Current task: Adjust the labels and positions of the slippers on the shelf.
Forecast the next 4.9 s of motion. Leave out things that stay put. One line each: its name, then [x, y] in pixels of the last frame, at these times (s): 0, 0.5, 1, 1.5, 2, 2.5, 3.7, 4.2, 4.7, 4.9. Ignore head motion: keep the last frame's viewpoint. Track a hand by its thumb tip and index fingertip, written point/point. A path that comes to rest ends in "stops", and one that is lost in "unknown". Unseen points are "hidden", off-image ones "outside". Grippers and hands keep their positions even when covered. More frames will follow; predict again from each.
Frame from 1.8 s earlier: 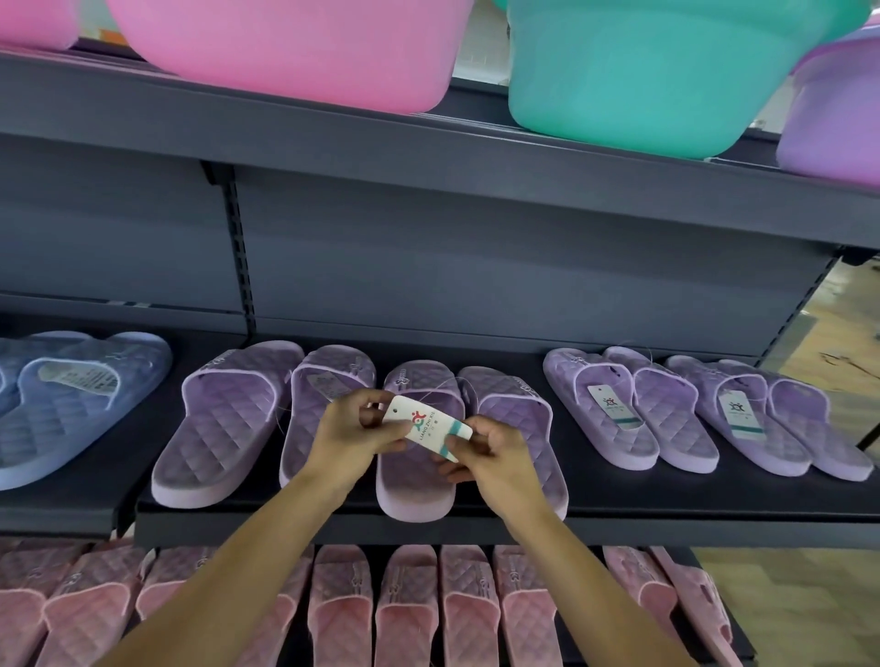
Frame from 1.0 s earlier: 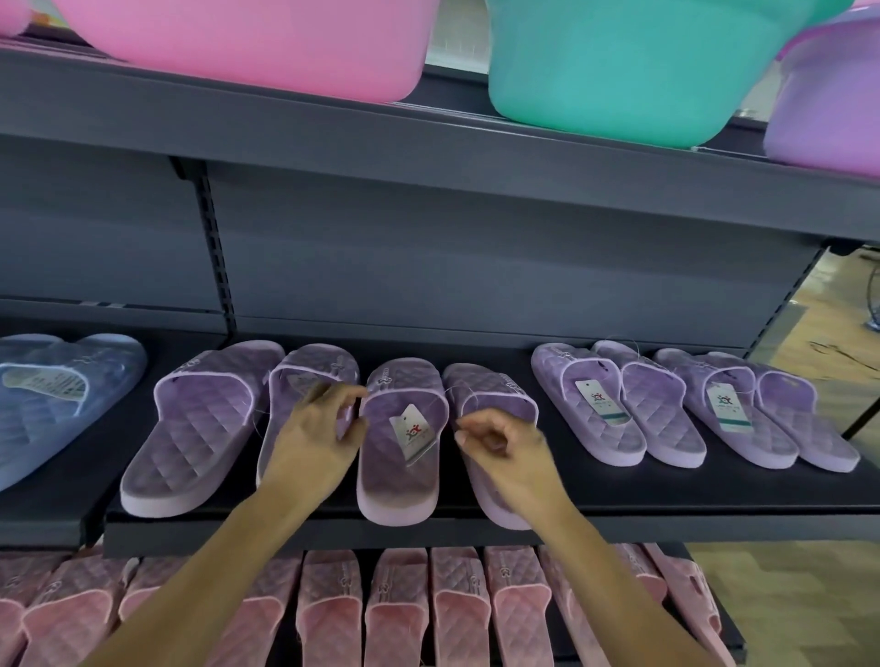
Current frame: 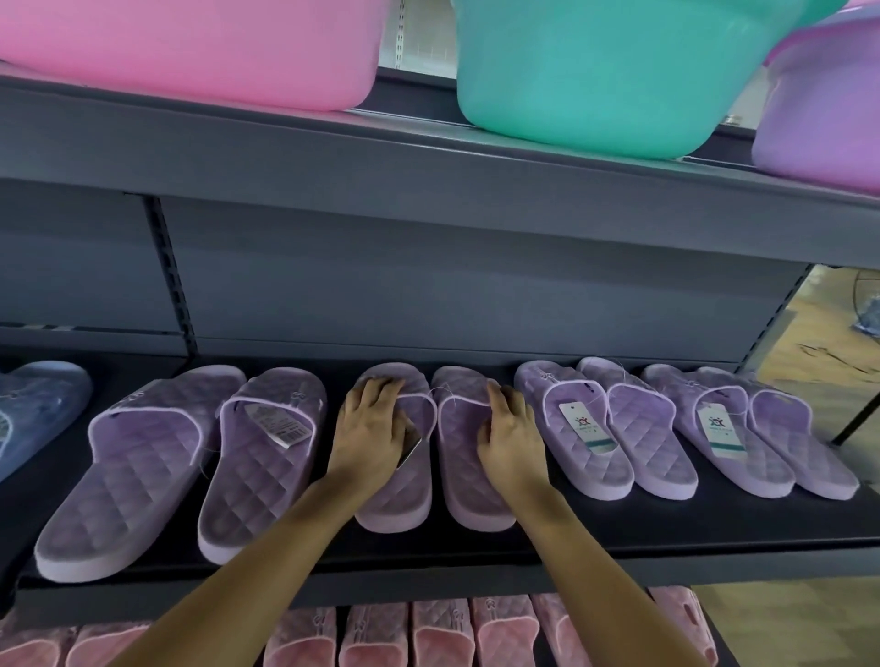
purple slipper with tag: [399, 447] [410, 429] [408, 427] [408, 425] [400, 420] stops
purple slipper: [472, 447] [473, 428] stops
purple slipper: [137, 470] [137, 470] [137, 470] [137, 470] [137, 470] [137, 470] [134, 468] [144, 468] [151, 467] [155, 466]
white paper tag: [278, 425] [278, 425] [278, 425] [278, 425] [278, 425] [278, 425] [276, 413] [253, 484] [250, 473] [255, 471]
left hand: [399, 412]/[396, 393] [411, 397]/[407, 379] [399, 396]/[390, 362] [408, 446]/[375, 394] [399, 432]/[388, 379] [177, 422]/[196, 389] [140, 443]/[152, 379] [146, 456]/[140, 381] [162, 468]/[128, 383] [166, 464]/[123, 382]
right hand: [493, 426]/[492, 387] [481, 422]/[485, 393] [485, 412]/[494, 362] [472, 449]/[507, 387] [469, 437]/[499, 371] [332, 442]/[351, 379] [297, 450]/[285, 450] [279, 491]/[268, 471] [246, 478]/[302, 425] [263, 466]/[313, 418]

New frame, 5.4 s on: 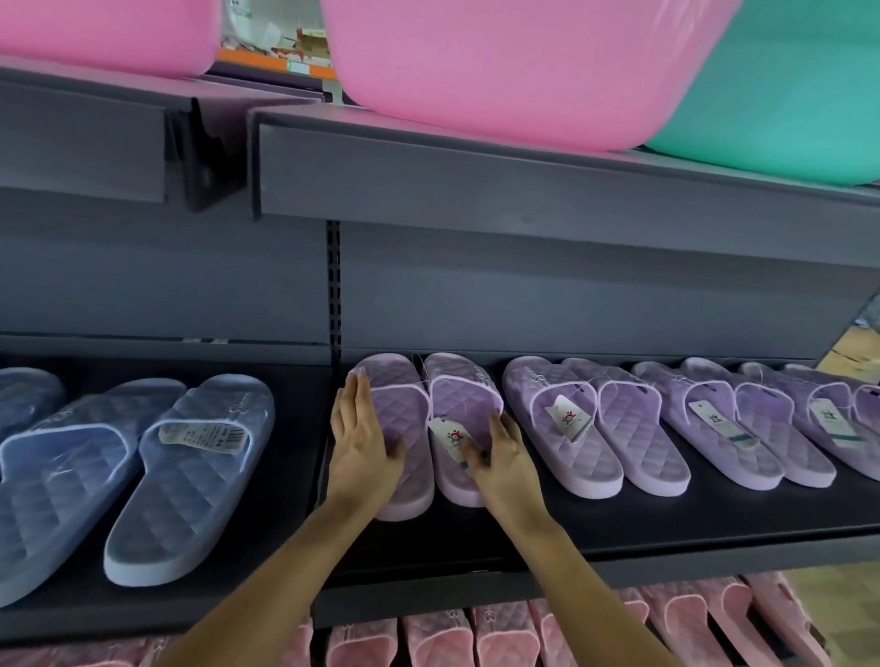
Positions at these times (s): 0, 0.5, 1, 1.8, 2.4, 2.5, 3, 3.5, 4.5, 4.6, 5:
blue slipper with tag: [193, 476] [193, 476] [193, 476] [193, 476] [193, 476] [193, 476] [205, 471] [163, 481] stops
blue slipper: [62, 481] [62, 481] [62, 481] [62, 481] [62, 481] [62, 481] [94, 477] [55, 487] [50, 488] [35, 493] [14, 503]
white paper tag: [204, 436] [204, 436] [204, 436] [204, 436] [204, 436] [204, 436] [192, 433] [156, 469] [89, 489] [121, 470] [112, 480]
left hand: [397, 433]/[359, 369] [389, 427]/[359, 363] [389, 431]/[366, 365] [114, 590]/[89, 515] [32, 499]/[59, 430] [36, 501]/[71, 424] [60, 506]/[86, 428] [17, 519]/[69, 415] [68, 479]/[90, 417] [61, 461]/[85, 412] [158, 447]/[195, 413]
right hand: [461, 438]/[490, 402] [465, 438]/[492, 401] [478, 451]/[499, 405] [332, 554]/[334, 474] [159, 497]/[182, 424] [143, 495]/[164, 425] [171, 445]/[199, 428] [181, 459]/[193, 454] [138, 494]/[159, 467] [186, 466]/[189, 458] [203, 466]/[174, 463]

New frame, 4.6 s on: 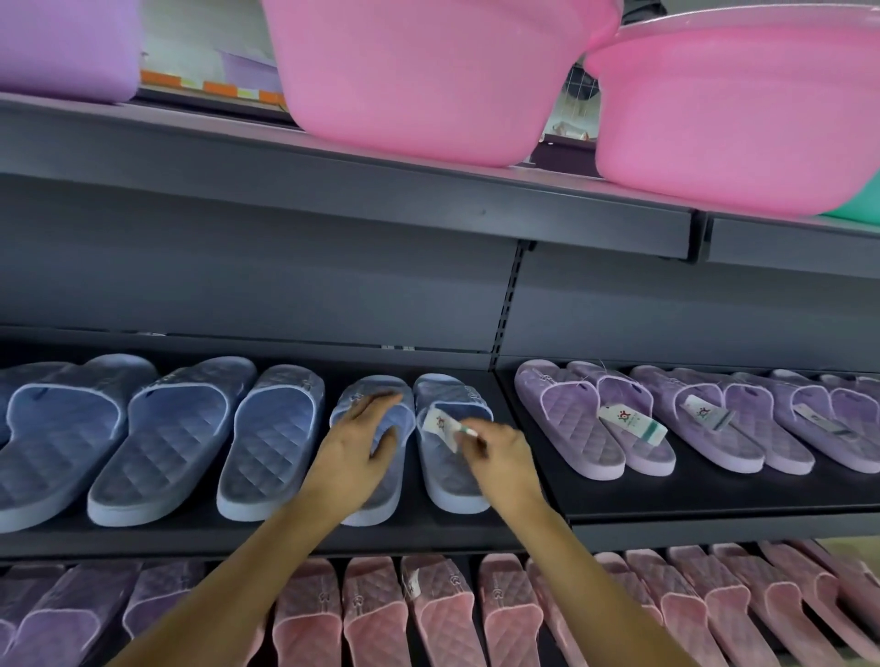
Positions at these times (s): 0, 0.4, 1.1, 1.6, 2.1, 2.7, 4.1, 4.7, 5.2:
blue slipper with tag: [452, 443] [452, 443] [452, 443] [452, 443] [452, 443] [456, 433] [466, 410] stops
blue slipper: [375, 447] [370, 452] [370, 452] [370, 452] [370, 452] [387, 434] [398, 412] stops
left hand: [390, 425]/[397, 391] [442, 419]/[457, 395] [426, 413]/[431, 410] [427, 419]/[434, 415] [391, 440]/[359, 393] [390, 422]/[359, 382] [360, 439]/[353, 405] [206, 437]/[202, 399] [202, 390]/[205, 379]
right hand: [462, 433]/[454, 429] [478, 433]/[468, 428] [466, 429]/[466, 431] [462, 450]/[465, 448] [495, 432]/[485, 433] [455, 435]/[495, 387] [460, 439]/[477, 382] [332, 447]/[346, 383] [278, 418]/[309, 366]

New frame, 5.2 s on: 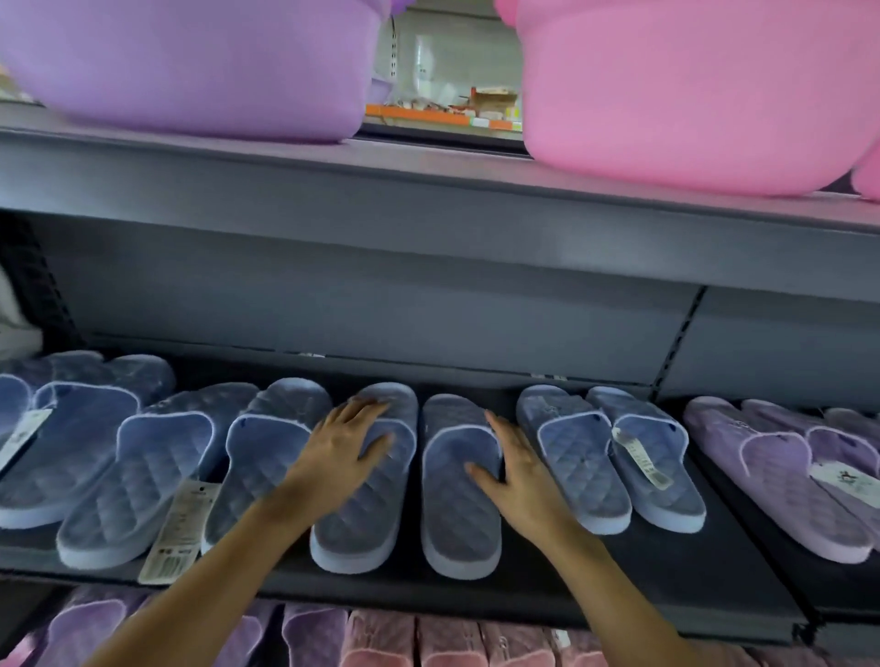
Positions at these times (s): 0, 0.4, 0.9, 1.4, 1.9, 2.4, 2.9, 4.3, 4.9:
blue slipper: [459, 484] [452, 481] [450, 476] [476, 454] [475, 453] [480, 452] [480, 452] [470, 453] [470, 453]
blue slipper: [369, 479] [367, 478] [375, 475] [410, 451] [409, 450] [410, 448] [407, 445] [397, 443] [397, 443]
white paper tag: [180, 531] [180, 531] [180, 531] [180, 531] [180, 531] [180, 531] [180, 531] [172, 531] [210, 478]
left hand: [399, 429]/[384, 410] [375, 424]/[384, 409] [373, 439]/[393, 406] [405, 406]/[416, 374] [407, 408]/[421, 385] [394, 425]/[403, 385] [437, 509]/[414, 439] [146, 479]/[171, 423] [154, 470]/[164, 402]
right hand: [464, 459]/[487, 403] [455, 441]/[464, 409] [458, 416]/[458, 401] [479, 392]/[474, 397] [482, 394]/[477, 397] [461, 459]/[505, 399] [460, 464]/[514, 407] [104, 581]/[179, 471] [211, 457]/[215, 456]

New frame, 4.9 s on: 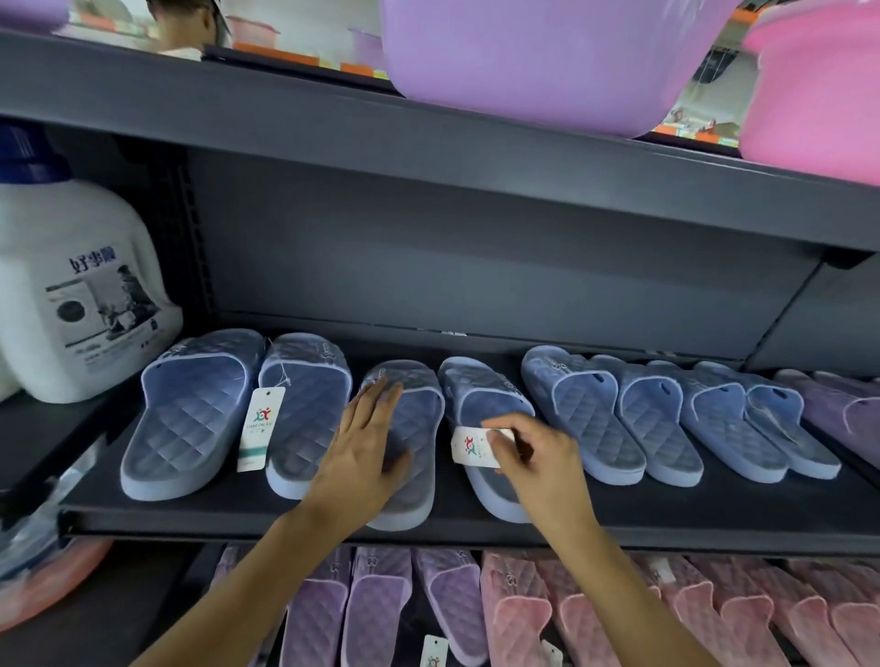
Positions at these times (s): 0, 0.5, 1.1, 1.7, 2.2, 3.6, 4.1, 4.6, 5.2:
blue slipper with tag: [488, 429] [488, 429] [491, 438] [488, 401] stops
blue slipper: [404, 443] [408, 440] [410, 438] [418, 406] [418, 405] [415, 407] [416, 397] stops
white paper tag: [480, 447] [511, 442] [487, 446] [477, 404] [482, 404] [489, 400] stops
left hand: [413, 442]/[400, 379] [410, 431]/[394, 371] [414, 437]/[396, 378] [422, 398]/[403, 347] [432, 391]/[429, 352] [471, 364]/[457, 340] [361, 424]/[344, 388] [220, 422]/[211, 383] [212, 426]/[227, 413]
right hand: [489, 428]/[481, 427] [531, 431]/[530, 423] [501, 443]/[521, 399] [488, 401]/[522, 374] [488, 405]/[522, 377] [510, 419]/[523, 380] [481, 428]/[490, 366] [351, 420]/[362, 356] [246, 425]/[283, 412]

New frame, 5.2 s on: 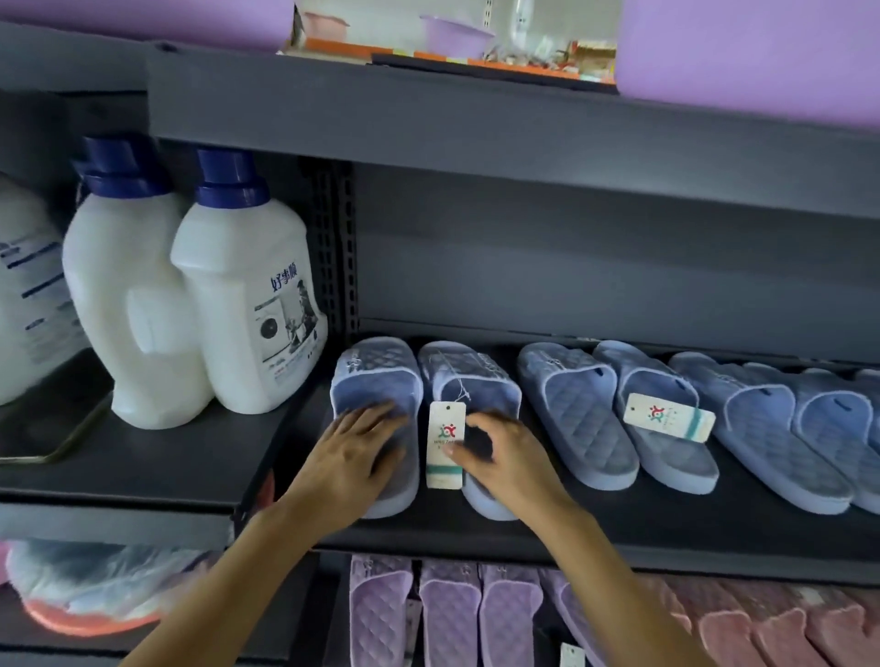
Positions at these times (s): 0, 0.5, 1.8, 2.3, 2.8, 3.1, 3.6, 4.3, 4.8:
blue slipper: [377, 419] [377, 416] [398, 400] [400, 397] [387, 391] [387, 391] [387, 391] [387, 391] hidden
white paper tag: [445, 444] [485, 434] [465, 408] [469, 410] [474, 416] [474, 416] [474, 416] [474, 416] hidden
left hand: [405, 442]/[400, 426] [395, 449]/[401, 431] [417, 425]/[427, 397] [416, 419]/[418, 410] [436, 503]/[423, 464] [456, 573]/[433, 509] outside/[421, 618] outside/[379, 633] outside/[381, 630]
right hand: [437, 442]/[455, 426] [489, 423]/[499, 439] [453, 420]/[470, 391] [454, 436]/[475, 386] [562, 526]/[550, 461] [589, 596]/[573, 539] outside/[559, 619] outside/[454, 623] outside/[417, 633]

